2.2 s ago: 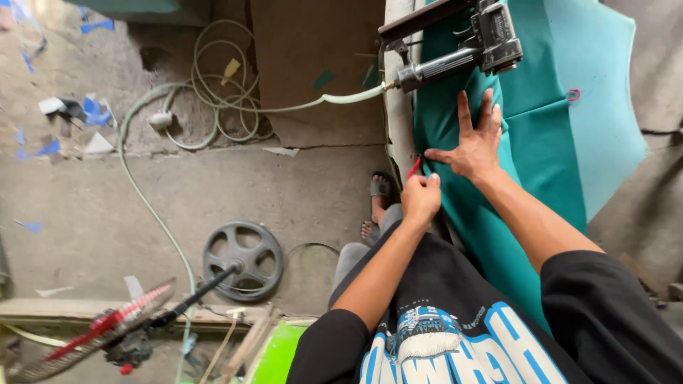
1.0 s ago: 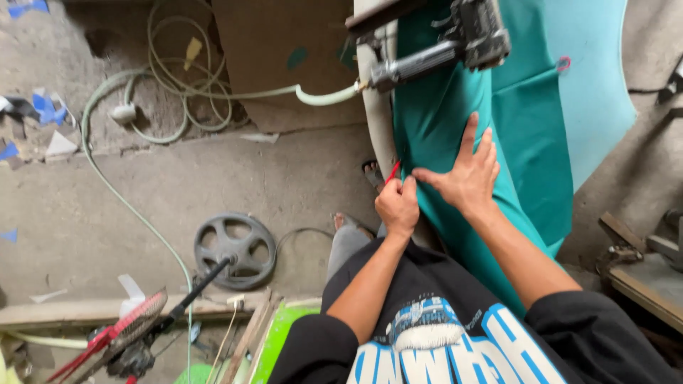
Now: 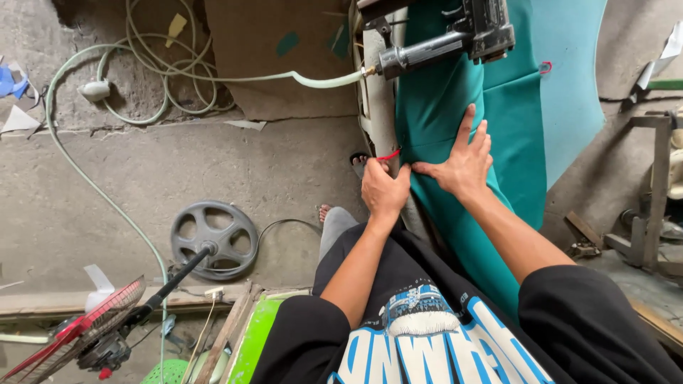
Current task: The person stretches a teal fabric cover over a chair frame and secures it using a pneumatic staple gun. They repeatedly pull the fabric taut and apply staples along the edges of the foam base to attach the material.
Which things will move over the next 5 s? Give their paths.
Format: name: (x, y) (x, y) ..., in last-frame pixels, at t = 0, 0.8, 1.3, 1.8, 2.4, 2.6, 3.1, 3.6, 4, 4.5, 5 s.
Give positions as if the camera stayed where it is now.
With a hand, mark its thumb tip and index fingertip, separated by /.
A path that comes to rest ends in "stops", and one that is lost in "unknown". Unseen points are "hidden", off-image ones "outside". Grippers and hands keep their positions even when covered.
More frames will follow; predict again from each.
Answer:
pneumatic staple gun: (446, 32) (446, 32) (446, 32) (446, 32) (446, 32) (446, 32) (446, 32) (446, 32) (446, 32) (446, 17) (362, 143)
teal fabric cover: (470, 123) (476, 127) (473, 130) (474, 130) (474, 122) (473, 118) (471, 120) (465, 122) (484, 114) (502, 130) (496, 130)
left hand: (406, 167)/(386, 171) (405, 187)/(395, 179) (430, 181)/(427, 181) (437, 192)/(409, 169) (422, 180)/(415, 187) (418, 184)/(412, 189) (411, 184)/(403, 190) (409, 180)/(399, 190) (422, 59)/(422, 4) (416, 67)/(443, 0) (345, 172)/(349, 165)
right hand: (409, 166)/(475, 106) (409, 168)/(472, 102) (416, 166)/(474, 101) (413, 168)/(475, 100) (411, 169)/(476, 98) (407, 170)/(475, 99) (407, 175)/(470, 104) (402, 171)/(468, 102) (405, 169)/(469, 100) (400, 168)/(460, 101) (400, 172)/(456, 101)

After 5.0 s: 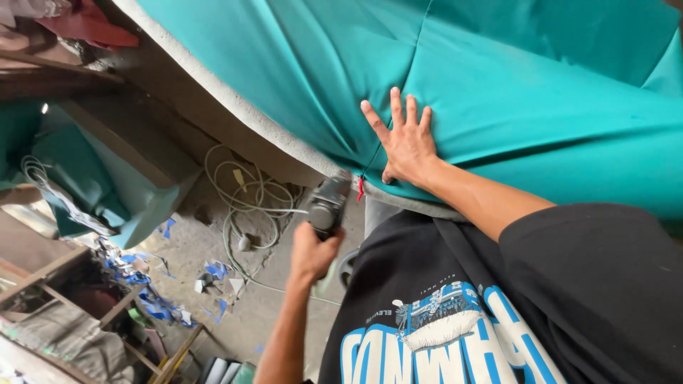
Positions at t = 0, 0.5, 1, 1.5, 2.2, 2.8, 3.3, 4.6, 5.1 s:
pneumatic staple gun: (329, 205) (354, 206) (355, 204) (365, 209) (358, 209) (342, 198) (341, 199) (336, 223) (350, 268)
teal fabric cover: (427, 75) (423, 77) (419, 82) (423, 78) (423, 73) (423, 71) (425, 65) (429, 61) (409, 78)
left hand: (337, 234)/(335, 227) (352, 237)/(349, 237) (351, 231)/(351, 229) (360, 236)/(359, 236) (357, 238)/(355, 239) (338, 230)/(334, 235) (336, 226)/(332, 228) (343, 252)/(340, 257) (364, 291)/(363, 296)

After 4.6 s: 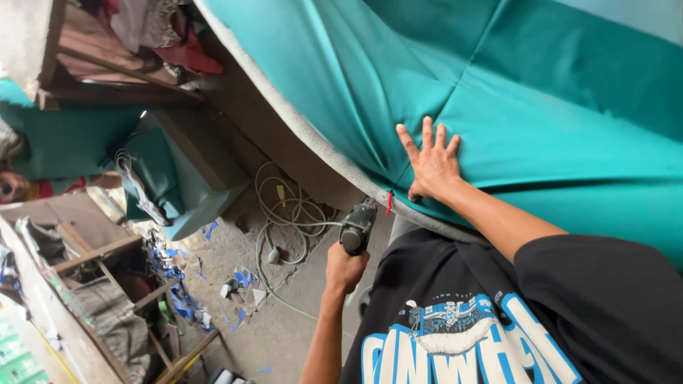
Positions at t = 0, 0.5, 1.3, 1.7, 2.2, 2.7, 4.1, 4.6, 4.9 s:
pneumatic staple gun: (357, 227) (366, 276) (384, 216) (387, 210) (383, 218) (398, 218) (390, 219) (385, 256) (386, 262)
teal fabric cover: (459, 96) (438, 108) (460, 97) (462, 101) (460, 100) (457, 104) (458, 105) (464, 106) (453, 110)
left hand: (360, 256)/(357, 261) (376, 302)/(374, 307) (381, 246)/(379, 248) (384, 239)/(384, 240) (380, 245)/(378, 251) (393, 241)/(392, 243) (388, 243)/(385, 244) (386, 281)/(383, 286) (391, 283)/(387, 285)
right hand: (412, 200)/(402, 127) (410, 198)/(405, 122) (413, 200)/(403, 128) (412, 200)/(402, 129) (421, 206)/(417, 137) (421, 206)/(418, 137) (419, 204)/(416, 135) (421, 206)/(420, 136) (429, 208)/(422, 147)

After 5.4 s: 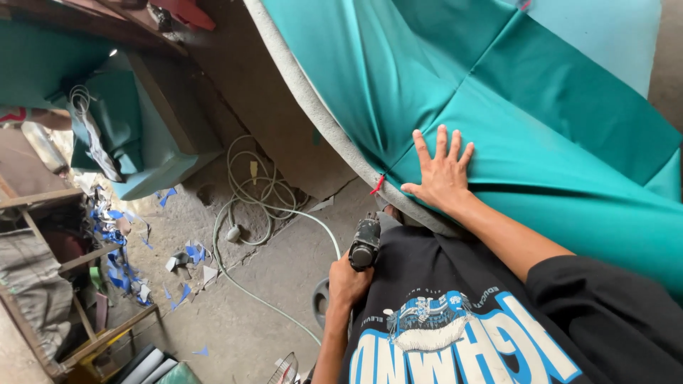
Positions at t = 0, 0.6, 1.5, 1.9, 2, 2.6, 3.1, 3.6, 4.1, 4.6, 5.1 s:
pneumatic staple gun: (365, 243) (310, 246) (342, 213) (305, 171) (294, 152) (322, 80) (335, 77) (345, 71) (347, 91) stops
teal fabric cover: (461, 98) (438, 105) (447, 110) (452, 102) (449, 107) (448, 113) (474, 110) (488, 106) (505, 128) (515, 160) (509, 147)
left hand: (366, 267)/(363, 266) (316, 268)/(313, 267) (344, 240)/(334, 243) (311, 196)/(309, 193) (305, 176)/(300, 176) (349, 109)/(321, 76) (361, 100)/(341, 69) (368, 98)/(344, 76) (508, 263)/(507, 261) (571, 261)/(565, 252) (608, 234)/(599, 229)
right hand: (406, 192)/(417, 132) (403, 187)/(417, 125) (462, 220)/(453, 222) (544, 243)/(528, 248) (570, 245)/(547, 252) (571, 249)/(554, 242) (548, 258)/(536, 265) (677, 311)/(653, 292) (620, 325)/(656, 314) (637, 320)/(662, 308) (661, 284)/(663, 279)

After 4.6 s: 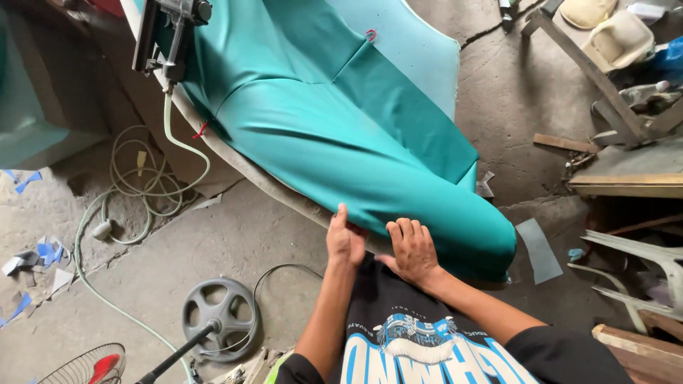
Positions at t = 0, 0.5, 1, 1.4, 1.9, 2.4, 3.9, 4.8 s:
teal fabric cover: (312, 119) (308, 109) (303, 99) (307, 107) (303, 110) (293, 109) (289, 100) (286, 101)
left hand: (345, 203)/(349, 202) (358, 171)/(367, 178) (365, 172)/(369, 181) (348, 193)/(351, 200) (341, 212)/(353, 224) (274, 157)/(285, 167) (263, 141)/(265, 155) (257, 154)/(262, 164)
right hand: (378, 244)/(392, 232) (398, 217)/(401, 214) (390, 225)/(402, 226) (392, 248)/(394, 242) (313, 169)/(312, 142) (313, 172)/(310, 148) (270, 160)/(265, 129) (260, 162)/(263, 122)

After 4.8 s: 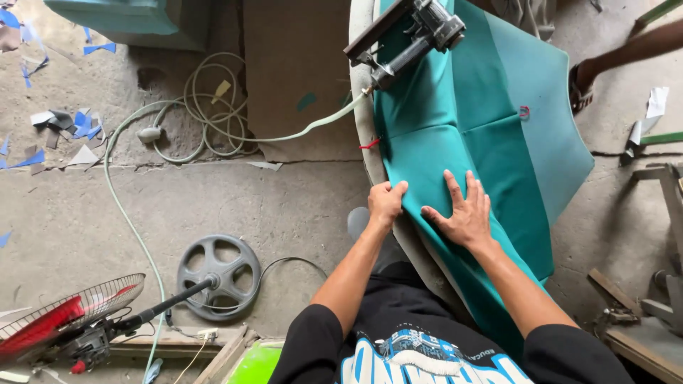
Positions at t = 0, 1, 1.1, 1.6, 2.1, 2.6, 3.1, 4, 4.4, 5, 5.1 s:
pneumatic staple gun: (408, 38) (408, 38) (408, 38) (408, 38) (412, 30) (367, 83) (376, 160) (374, 171) stops
teal fabric cover: (454, 149) (447, 124) (447, 124) (447, 123) (458, 128) (467, 133) (466, 132) (464, 131) stops
left hand: (403, 186)/(400, 197) (395, 187)/(387, 205) (395, 188)/(384, 205) (383, 176)/(372, 170) (405, 78)/(402, 22) (359, 116)/(357, 107) (363, 180)/(359, 177) (360, 184)/(358, 182) (365, 184)/(364, 181) (360, 190)/(359, 187) (362, 190)/(361, 187)
right hand: (424, 210)/(446, 173) (387, 174)/(420, 122) (387, 173)/(421, 121) (388, 175)/(419, 121) (391, 178)/(416, 122) stops

